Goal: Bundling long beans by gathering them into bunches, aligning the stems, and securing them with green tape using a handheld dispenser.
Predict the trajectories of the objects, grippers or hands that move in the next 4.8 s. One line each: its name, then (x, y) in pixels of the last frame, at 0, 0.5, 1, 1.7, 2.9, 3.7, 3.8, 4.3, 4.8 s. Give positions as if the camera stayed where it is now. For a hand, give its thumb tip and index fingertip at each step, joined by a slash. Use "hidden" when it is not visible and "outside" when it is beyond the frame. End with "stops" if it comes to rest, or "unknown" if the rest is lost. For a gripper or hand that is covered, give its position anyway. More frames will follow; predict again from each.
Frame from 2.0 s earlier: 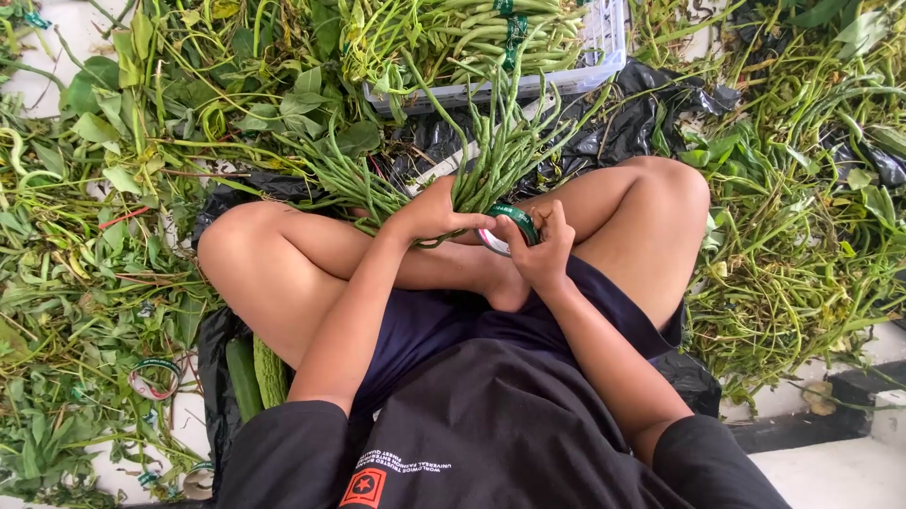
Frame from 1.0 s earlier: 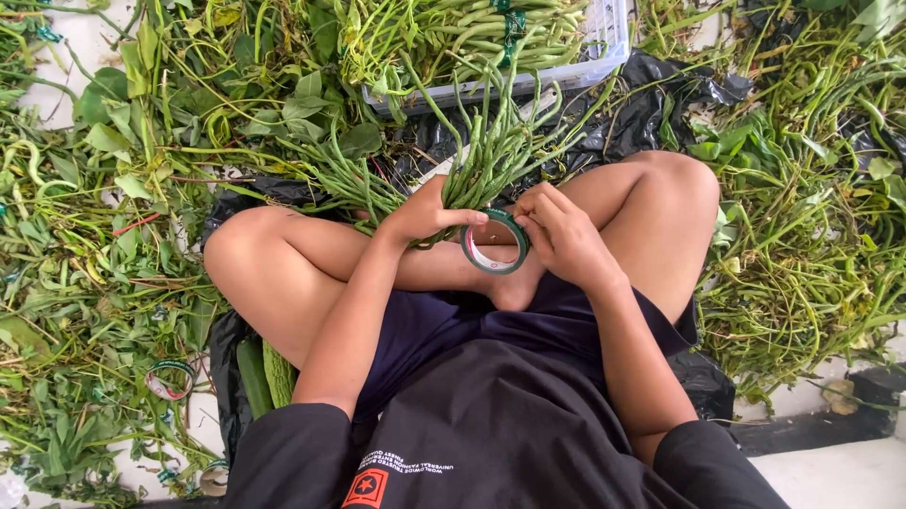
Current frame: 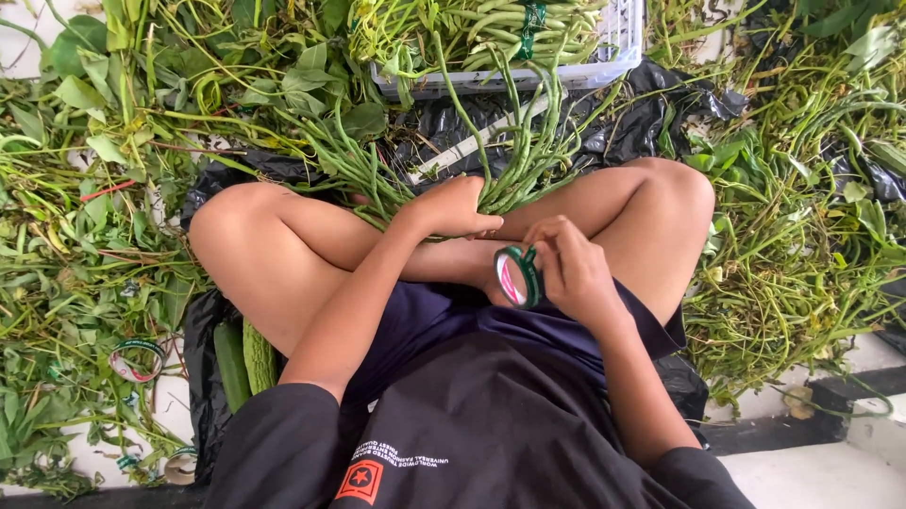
bunch of long green beans: (504, 191) (521, 205) (513, 204) (512, 213) (488, 232) stops
roll of green printed tape: (518, 277) (502, 276) (495, 274) (498, 276) (499, 283) stops
left hand: (505, 221)/(478, 217) (497, 235)/(481, 237) (499, 252)/(505, 232) (495, 240)/(491, 248) (459, 232)/(480, 225) (436, 229)/(462, 215) (436, 233)/(455, 220) (488, 220)/(466, 237) (494, 247)/(499, 222)
right hand: (536, 236)/(540, 243) (503, 240)/(503, 237) (493, 233)/(500, 229) (497, 220)/(501, 215) (497, 233)/(499, 229) (500, 235)/(501, 228) stops

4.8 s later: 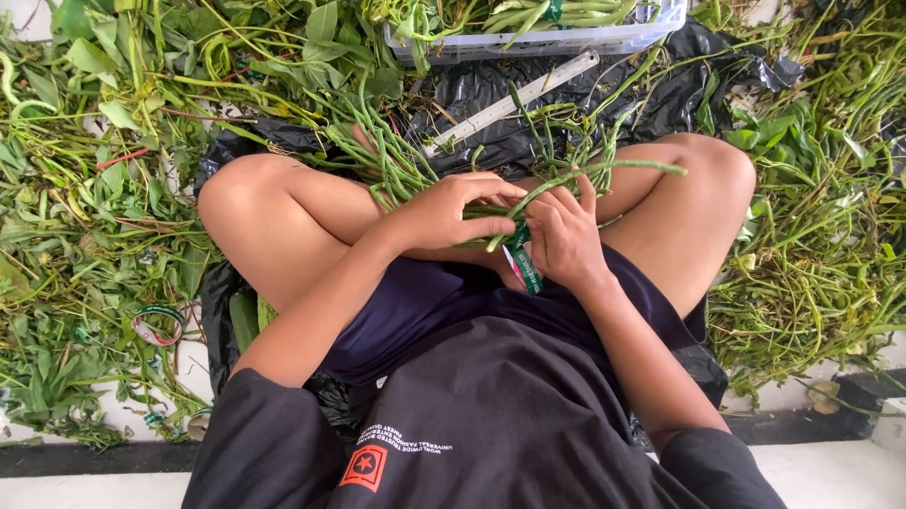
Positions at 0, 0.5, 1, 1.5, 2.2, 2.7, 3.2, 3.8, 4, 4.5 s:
bunch of long green beans: (510, 212) (514, 220) (512, 225) (512, 227) (523, 223) (527, 223) (536, 187) (518, 138) (508, 121) (510, 125)
roll of green printed tape: (522, 267) (520, 267) (520, 272) (520, 271) (520, 276) (522, 277) (532, 257) (543, 214) (548, 219) (534, 201)
left hand: (515, 230)/(522, 204) (504, 226)/(527, 208) (505, 231)/(521, 222) (502, 230)/(506, 223) (512, 272)/(509, 242) (523, 283)/(508, 246) (526, 197)/(535, 199) (511, 157)/(514, 169) (502, 145)/(511, 152) (513, 149)/(523, 155)
right hand: (528, 221)/(526, 210) (535, 221)/(537, 217) (527, 216)/(530, 211) (525, 211)/(537, 210) (523, 217)/(551, 189) (520, 215)/(553, 179) (560, 183)/(623, 150) (558, 229)/(556, 216) (535, 227)/(545, 210) (529, 202)/(520, 201)

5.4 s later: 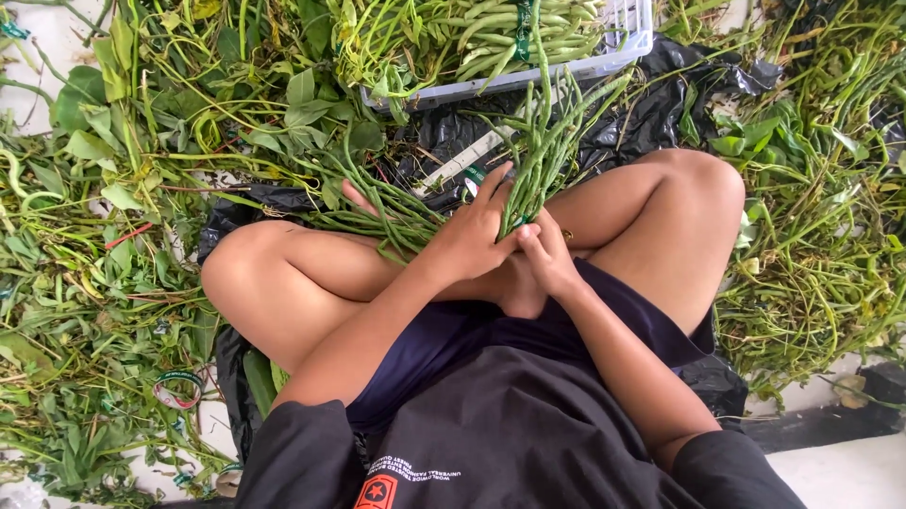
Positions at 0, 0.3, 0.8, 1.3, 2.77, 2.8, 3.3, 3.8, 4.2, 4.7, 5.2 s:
bunch of long green beans: (524, 195) (542, 200) (538, 205) (532, 207) (544, 207) (544, 207) (539, 201) (548, 197) (549, 195) (537, 193) (489, 158)
roll of green printed tape: (478, 181) (491, 169) (498, 183) (490, 169) (492, 201) (496, 204) (534, 272) (529, 267) (508, 268) (538, 263) (510, 224)
left hand: (525, 230)/(515, 186) (535, 241)/(527, 173) (530, 264)/(513, 159) (514, 181)/(473, 145) (519, 238)/(468, 161) (521, 241)/(472, 162) (545, 296)/(544, 241) (518, 232)/(534, 201) (535, 221)/(510, 189) (559, 216)/(520, 174) (510, 162)/(510, 181)
right hand: (522, 229)/(508, 207) (508, 237)/(511, 214) (510, 217)/(513, 214) (505, 209)/(515, 209) (547, 181)/(529, 191) (548, 180)/(527, 190) (540, 172)/(525, 189) (556, 176)/(538, 187) (559, 172)/(536, 183) (577, 170)/(531, 159) (546, 224)/(510, 181)

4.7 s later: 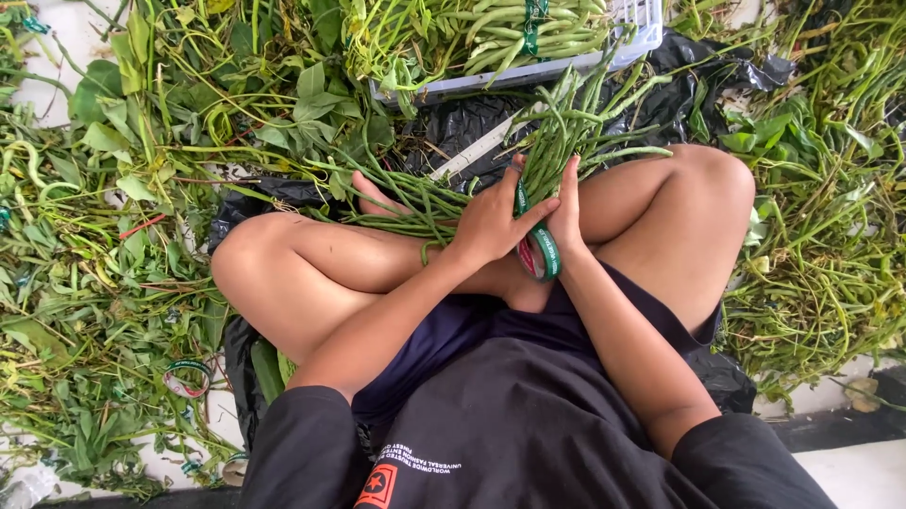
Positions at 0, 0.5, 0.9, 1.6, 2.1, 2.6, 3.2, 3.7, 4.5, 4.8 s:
bunch of long green beans: (538, 181) (488, 145) (485, 137) (457, 135) (467, 141) (470, 142) (513, 172) (520, 181) stops
roll of green printed tape: (538, 252) (509, 212) (496, 214) (520, 222) (501, 197) (492, 186) (468, 169) (454, 170) (446, 138) (472, 160)
left hand: (558, 204)/(520, 163) (508, 148)/(510, 169) (489, 144)/(494, 171) (443, 119)/(466, 160) (453, 129)/(483, 167) (462, 124)/(500, 160) (504, 164)/(507, 150) (465, 148)/(436, 139) (472, 147)/(430, 117) (505, 190)/(457, 123)
right hand: (579, 158)/(532, 148) (544, 210)/(509, 169) (487, 247)/(494, 247) (497, 243)/(526, 238) (507, 203)/(510, 194) (503, 199)/(495, 199) (509, 213)/(508, 207) (493, 212)/(502, 206) (508, 198)/(513, 178) (514, 194)/(519, 174)

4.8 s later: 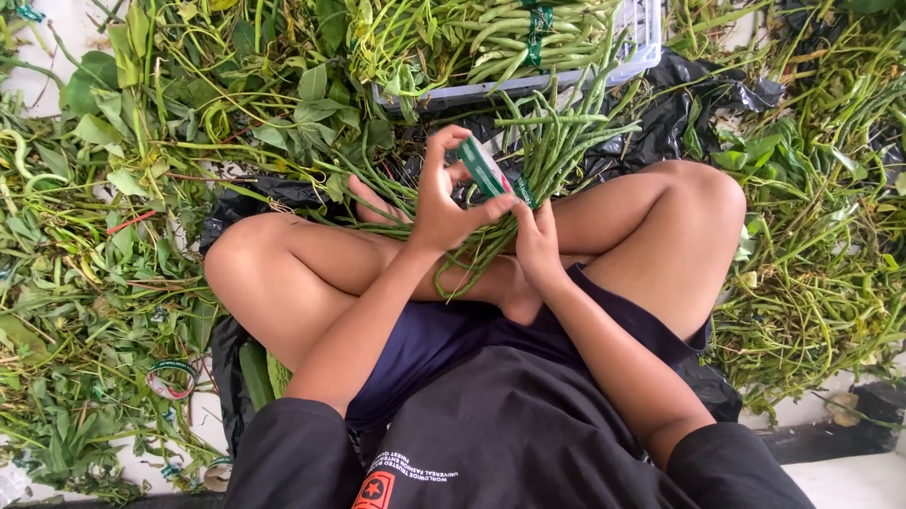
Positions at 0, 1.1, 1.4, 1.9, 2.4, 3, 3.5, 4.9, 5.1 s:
bunch of long green beans: (527, 191) (530, 185) (526, 182) (504, 164) (471, 156) (430, 142) (389, 144) (354, 131) (378, 132)
roll of green printed tape: (481, 168) (531, 237) (525, 240) (514, 234) (532, 233) (495, 175) (439, 158) (419, 150) (423, 149)
flat metal ruler: (504, 139) (504, 139) (504, 139) (504, 139) (504, 139) (504, 139) (497, 133) (553, 218) (513, 244)
left hand: (513, 199)/(468, 132) (520, 196)/(519, 179) (507, 194)/(527, 190) (489, 186)/(510, 165) (452, 152)/(482, 193) (454, 186)/(457, 188) (418, 160)/(401, 113) (370, 128)/(393, 135) (399, 138)/(416, 136)
right hand: (517, 204)/(522, 185) (532, 202)/(521, 185) (524, 203)/(531, 190) (517, 275)/(504, 274) (517, 261)/(550, 248) (498, 193)/(513, 186) (492, 157)/(469, 160) (502, 173)/(524, 159) (478, 216)/(495, 195)

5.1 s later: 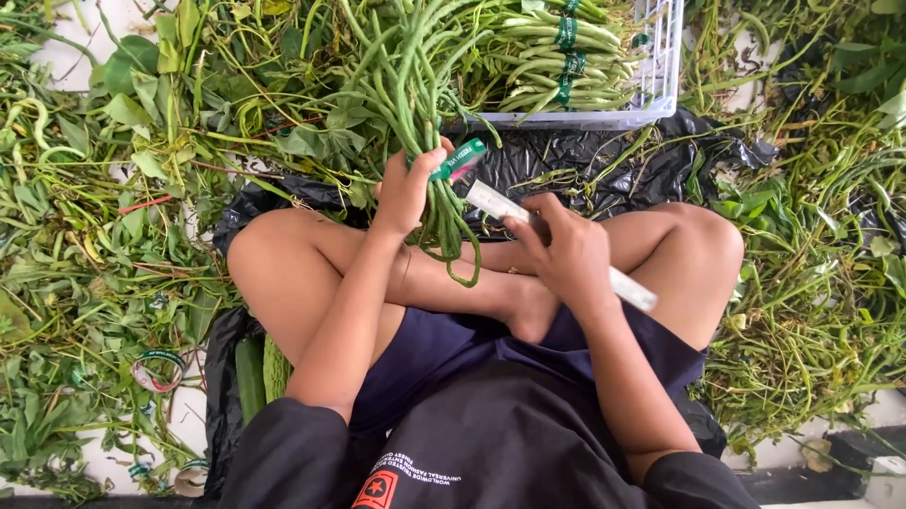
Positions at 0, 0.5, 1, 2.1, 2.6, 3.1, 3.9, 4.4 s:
bunch of long green beans: (422, 141) (442, 152) (457, 151) (449, 151) (453, 153) (465, 166) stops
roll of green printed tape: (462, 161) (481, 185) (504, 177) (484, 169) (490, 180) (495, 191) (512, 207) (516, 184)
flat metal ruler: (562, 246) hidden hidden (590, 250) (573, 259) (524, 230) (534, 220) (527, 208)
left hand: (443, 148)/(455, 149) (465, 158)/(475, 167) (470, 159)/(484, 169) (466, 154)/(464, 161) (473, 164)/(475, 174) (483, 180)/(475, 187) (494, 190)/(494, 190) (492, 193)/(490, 190)
right hand: (509, 226)/(526, 209) (494, 206)/(484, 169) (512, 194)/(501, 163) (511, 227)/(517, 196) (502, 235)/(517, 217) (500, 234)/(492, 173) (509, 222)/(524, 184) (510, 218)/(517, 183)

